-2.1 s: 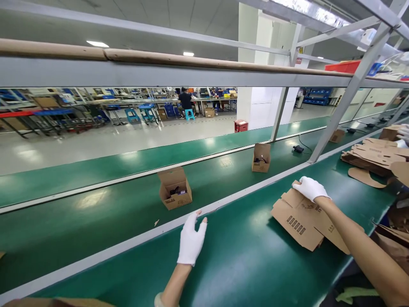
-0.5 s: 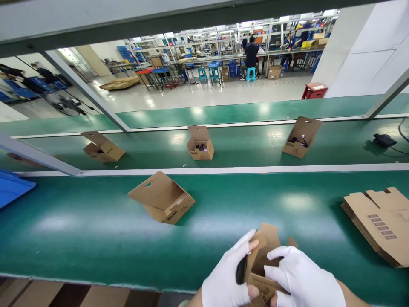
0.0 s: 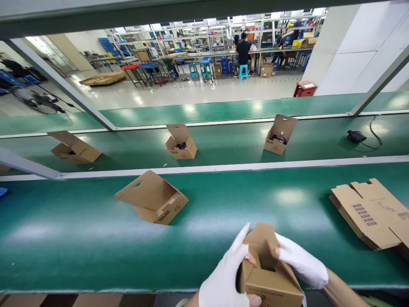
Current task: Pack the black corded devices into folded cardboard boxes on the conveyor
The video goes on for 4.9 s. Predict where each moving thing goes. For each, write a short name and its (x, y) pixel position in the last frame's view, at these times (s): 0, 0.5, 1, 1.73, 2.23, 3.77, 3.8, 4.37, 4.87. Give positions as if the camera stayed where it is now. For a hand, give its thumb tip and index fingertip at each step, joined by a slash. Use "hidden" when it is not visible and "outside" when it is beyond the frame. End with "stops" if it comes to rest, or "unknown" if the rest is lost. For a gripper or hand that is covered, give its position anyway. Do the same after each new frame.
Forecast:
brown cardboard box: (268, 271) (271, 283) (252, 264) (259, 276) (238, 221) (214, 184) stops
black corded device: (356, 136) (356, 136) (356, 136) (356, 136) (356, 136) (277, 135) (277, 135) (236, 185) (232, 213)
left hand: outside/(255, 265) outside/(252, 271) (246, 268)/(241, 241) (240, 287)/(247, 245) (217, 212)/(219, 195) (205, 170)/(207, 156) (209, 172)/(209, 156) (241, 181)/(245, 182) (242, 221)/(247, 203)
right hand: (278, 247)/(258, 234) (269, 276)/(257, 260) (267, 245)/(255, 230) (264, 249)/(258, 237) (260, 238)/(246, 234) (277, 138)/(278, 139) (277, 140)/(278, 140) (283, 208)/(267, 204) (261, 192)/(253, 197)

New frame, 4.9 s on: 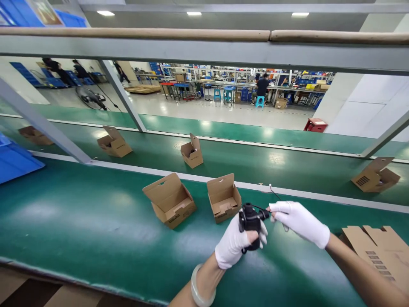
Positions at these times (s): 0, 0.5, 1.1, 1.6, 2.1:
black corded device: (251, 224) (234, 211) (232, 223) (238, 245) (219, 204)
left hand: (259, 234)/(261, 220) (234, 204)/(241, 208) (229, 220)/(238, 215) (241, 267)/(254, 235) (217, 185)/(209, 170)
right hand: (273, 212)/(265, 217) (282, 287)/(279, 296) (269, 240)/(259, 242) (252, 223)/(244, 230) (235, 202)/(227, 197)

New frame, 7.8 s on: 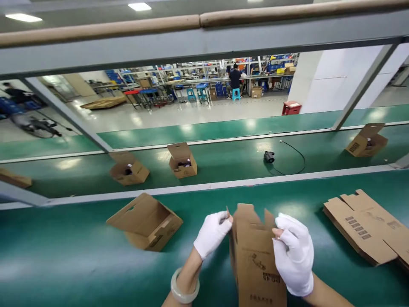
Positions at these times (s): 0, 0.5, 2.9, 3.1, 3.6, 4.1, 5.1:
brown cardboard box: (257, 256) (264, 266) (309, 208) stops
black corded device: (269, 157) (269, 157) (212, 155) (206, 148) (204, 181) (170, 194) (231, 227)
left hand: (235, 217)/(235, 225) (261, 292)/(248, 234) (217, 155)/(217, 157) (211, 153)/(217, 154) (213, 193)/(218, 181) (179, 188)/(195, 182) (247, 248)/(237, 214)
right hand: (277, 236)/(273, 230) (262, 297)/(270, 288) (264, 212)/(258, 201) (237, 192)/(234, 176) (239, 183)/(232, 181) (235, 237)/(228, 242) (257, 223)/(249, 229)

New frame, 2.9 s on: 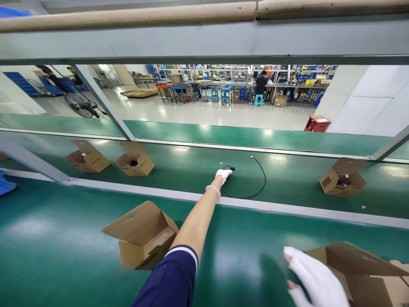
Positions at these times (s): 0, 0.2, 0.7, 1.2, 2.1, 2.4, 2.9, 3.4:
brown cardboard box: (355, 275) (355, 275) (355, 275) (355, 275) (355, 275) (355, 275) (351, 286) (319, 230)
black corded device: (228, 170) (225, 164) (228, 219) (192, 223) (251, 298) (272, 294) (367, 292) (321, 239)
left hand: (233, 168)/(232, 170) (228, 167)/(233, 169) (227, 240)/(233, 214) (185, 218)/(206, 210) outside/(249, 263) outside/(263, 252) (342, 298)/(317, 252) (302, 224)/(302, 227)
right hand: (287, 272)/(279, 252) (252, 228)/(252, 206) (265, 235)/(254, 226) (242, 301)/(231, 303) outside (293, 290)/(276, 282) (377, 291)/(359, 277) outside

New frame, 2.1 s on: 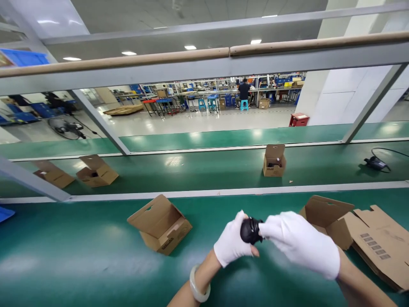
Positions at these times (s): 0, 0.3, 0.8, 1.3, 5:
brown cardboard box: (325, 220) (325, 220) (326, 227) (305, 198) (216, 167)
black corded device: (251, 231) (273, 225) (353, 217) (318, 199) (217, 170)
left hand: (261, 256)/(249, 221) (260, 240)/(258, 212) (318, 235)/(300, 211) (289, 196)/(290, 198) unknown
right hand: (272, 231)/(263, 237) (279, 226)/(268, 225) (337, 221)/(327, 217) (370, 200)/(365, 202) unknown

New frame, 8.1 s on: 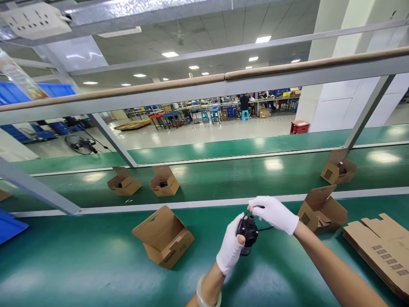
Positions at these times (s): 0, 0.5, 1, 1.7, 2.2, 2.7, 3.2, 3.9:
brown cardboard box: (323, 211) (323, 211) (323, 211) (323, 211) (321, 209) (317, 214) (314, 218) (312, 216)
black corded device: (247, 232) (221, 213) (232, 237) (254, 233) (327, 209) (325, 206) (313, 213) (311, 213)
left hand: (240, 235)/(252, 218) (212, 207)/(227, 207) (220, 235)/(235, 222) (243, 231)/(252, 225) (317, 224)/(295, 203) unknown
right hand: (256, 209)/(250, 216) (258, 275)/(249, 272) (254, 218)/(250, 226) (266, 225)/(257, 225) (334, 212)/(324, 209) (329, 206)/(324, 204) (313, 214)/(311, 214) (312, 220)/(309, 219)

